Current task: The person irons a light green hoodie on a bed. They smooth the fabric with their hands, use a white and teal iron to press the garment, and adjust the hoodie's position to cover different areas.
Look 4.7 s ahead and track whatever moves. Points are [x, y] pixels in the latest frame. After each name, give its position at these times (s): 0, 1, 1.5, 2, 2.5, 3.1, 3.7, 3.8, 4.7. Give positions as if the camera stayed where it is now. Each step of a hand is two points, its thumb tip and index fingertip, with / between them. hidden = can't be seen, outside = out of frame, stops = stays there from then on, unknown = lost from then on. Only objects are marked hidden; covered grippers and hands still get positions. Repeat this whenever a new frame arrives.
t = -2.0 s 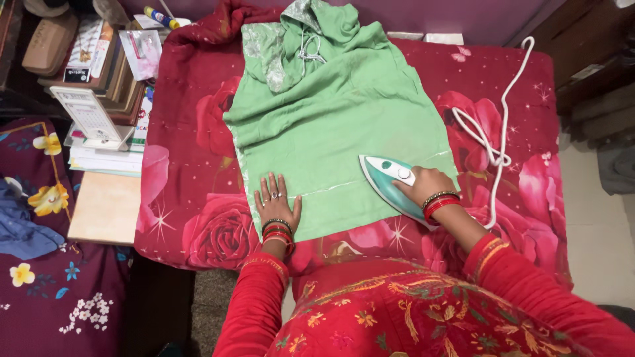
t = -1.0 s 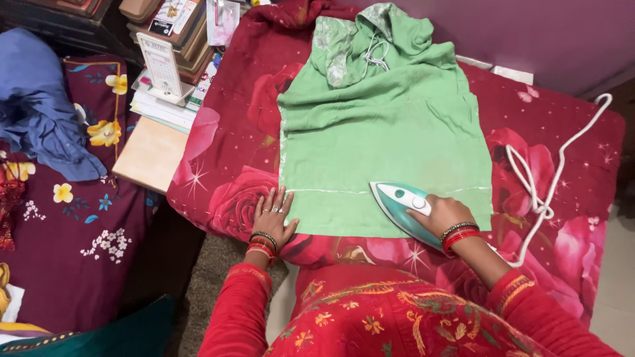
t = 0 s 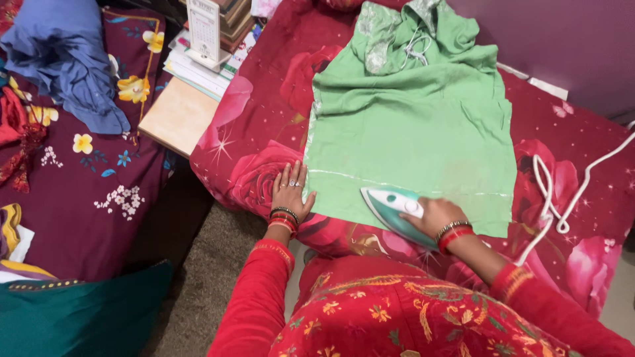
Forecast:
white and teal iron: [399, 213] [377, 200] [360, 165] [339, 171] [351, 226] [335, 182] [350, 197] [351, 196] [353, 190]
left hand: [314, 194]/[303, 164] [317, 212]/[299, 175] [299, 198]/[279, 173] [293, 202]/[278, 176] [287, 205]/[270, 179] [259, 202]/[249, 185] outside outside outside
right hand: [401, 214]/[421, 208] [377, 196]/[397, 190] [353, 159]/[371, 151] [333, 163]/[352, 155] [351, 226]/[369, 217] [324, 172]/[342, 165] [346, 189]/[363, 181] [346, 188]/[363, 181] [346, 184]/[363, 176]

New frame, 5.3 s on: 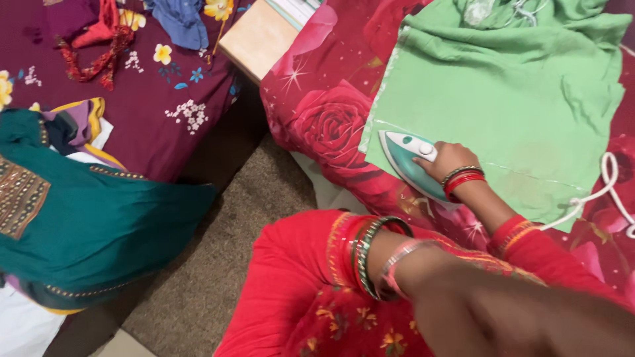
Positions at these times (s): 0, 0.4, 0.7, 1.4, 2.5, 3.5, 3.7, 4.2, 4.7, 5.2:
white and teal iron: [417, 165] [400, 123] [401, 177] [401, 188] [564, 178] [634, 207] [632, 197] outside stops
light green hoodie: [501, 94] [501, 94] [501, 94] [501, 94] [501, 94] [501, 94] [494, 67] [506, 67] [490, 100] [467, 145]
left hand: [518, 276]/[580, 325] [334, 85]/[363, 87] [272, 116]/[286, 113] [344, 130]/[352, 129] [421, 144]/[421, 109] [403, 140]/[402, 102] [373, 121]/[351, 91] [379, 124]/[383, 122] [363, 156]/[369, 153] [327, 209]/[327, 203]
right hand: [416, 160]/[436, 157] [387, 115]/[409, 111] [400, 174]/[422, 169] [404, 188]/[424, 183] [571, 166]/[598, 178] outside outside [509, 206]/[491, 206] [575, 213]/[574, 203] [492, 306]/[505, 304]

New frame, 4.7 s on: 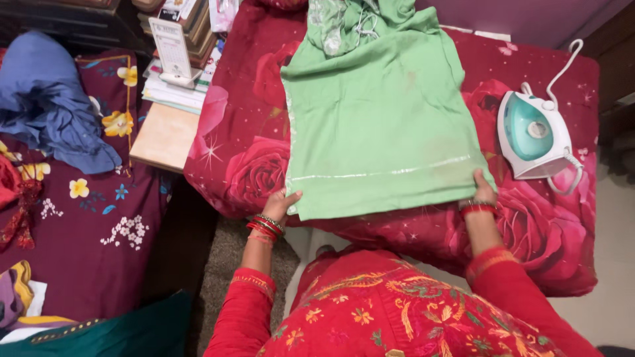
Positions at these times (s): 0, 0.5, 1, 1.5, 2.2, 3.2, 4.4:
light green hoodie: [375, 107] [376, 147] [371, 158] [368, 142] [372, 119] [370, 117] [367, 116]
left hand: [299, 193]/[303, 188] [292, 253]/[290, 247] [291, 275]/[273, 253] [309, 208]/[298, 186] [316, 173]/[308, 146] [329, 63]/[328, 75] [283, 175]/[276, 173]
right hand: [477, 164]/[473, 157] [461, 269]/[471, 261] [464, 293]/[476, 290] [458, 198]/[480, 191] [440, 179]/[456, 167] [409, 104]/[429, 84] [354, 192]/[358, 164]

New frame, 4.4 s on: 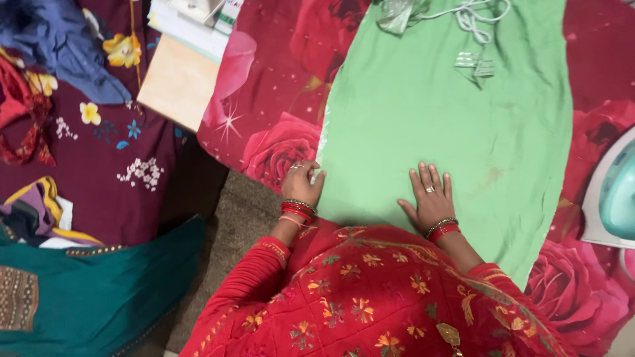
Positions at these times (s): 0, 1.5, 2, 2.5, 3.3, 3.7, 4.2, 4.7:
light green hoodie: [446, 124] [458, 124] [447, 110] [467, 120] [458, 114] [456, 107] [474, 116] [470, 113]
left hand: [324, 172]/[316, 166] [313, 193]/[311, 192] [332, 173]/[326, 169] [386, 163]/[388, 127] [362, 31]/[349, 29] outside [387, 177]/[378, 143] [400, 200]/[407, 168]
right hand: [400, 201]/[413, 169] [341, 89]/[340, 84] [469, 201]/[506, 186] [520, 189]/[527, 185] [610, 109]/[605, 114] [621, 80]/[629, 75] [497, 233]/[536, 225] [538, 259]/[561, 259]

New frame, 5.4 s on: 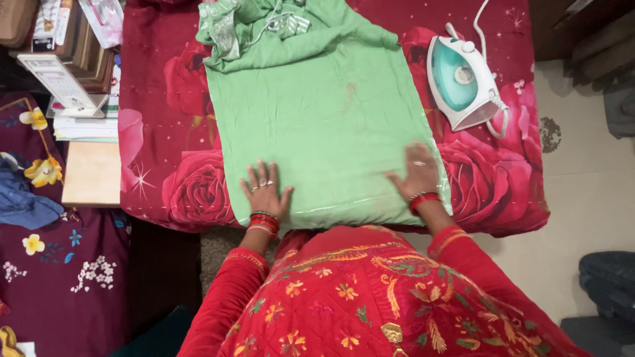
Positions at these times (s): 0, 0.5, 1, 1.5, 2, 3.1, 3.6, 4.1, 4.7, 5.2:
white and teal iron: [461, 80] [461, 80] [466, 77] [465, 88] [310, 163] [247, 150] [283, 217] [242, 169] [299, 111] [331, 147]
left hand: [292, 189]/[273, 164] [286, 191]/[265, 166] [286, 189]/[266, 164] [281, 191]/[261, 165] [228, 183]/[190, 172] [232, 192]/[196, 180] [194, 217]/[180, 202] [187, 200]/[175, 191] [259, 150]/[237, 128] [263, 135]/[242, 115]
right hand: [384, 176]/[405, 148] [357, 163]/[375, 130] [457, 97]/[478, 79] [459, 66]/[472, 81] [303, 159]/[320, 149] [232, 147]/[251, 136] [277, 221]/[291, 204] [227, 169]/[243, 155] [291, 104]/[311, 96] [325, 142]/[344, 134]

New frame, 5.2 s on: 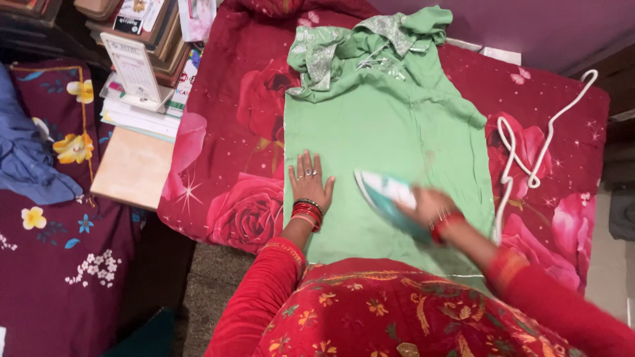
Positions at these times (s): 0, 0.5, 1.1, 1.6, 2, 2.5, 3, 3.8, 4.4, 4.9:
white and teal iron: [395, 203] [449, 132] [443, 225] [491, 157] [457, 229] [485, 187] [481, 213] [460, 233] [467, 173] [438, 207]
left hand: [333, 177]/[316, 153] [355, 174]/[344, 146] [358, 170]/[347, 143] [356, 172]/[346, 145] [356, 173]/[345, 145] [356, 181]/[346, 153] [354, 200]/[350, 172] [350, 202]/[347, 174] [346, 201]/[343, 175] [345, 200]/[341, 173]
right hand: [396, 200]/[413, 194] [450, 121]/[470, 121] [448, 227]/[470, 227] [490, 152]/[505, 156] [464, 233]/[487, 233] [490, 187]/[505, 187] [488, 219]/[508, 220] [469, 235]/[487, 231] [467, 166]/[482, 163] [438, 202]/[458, 202]

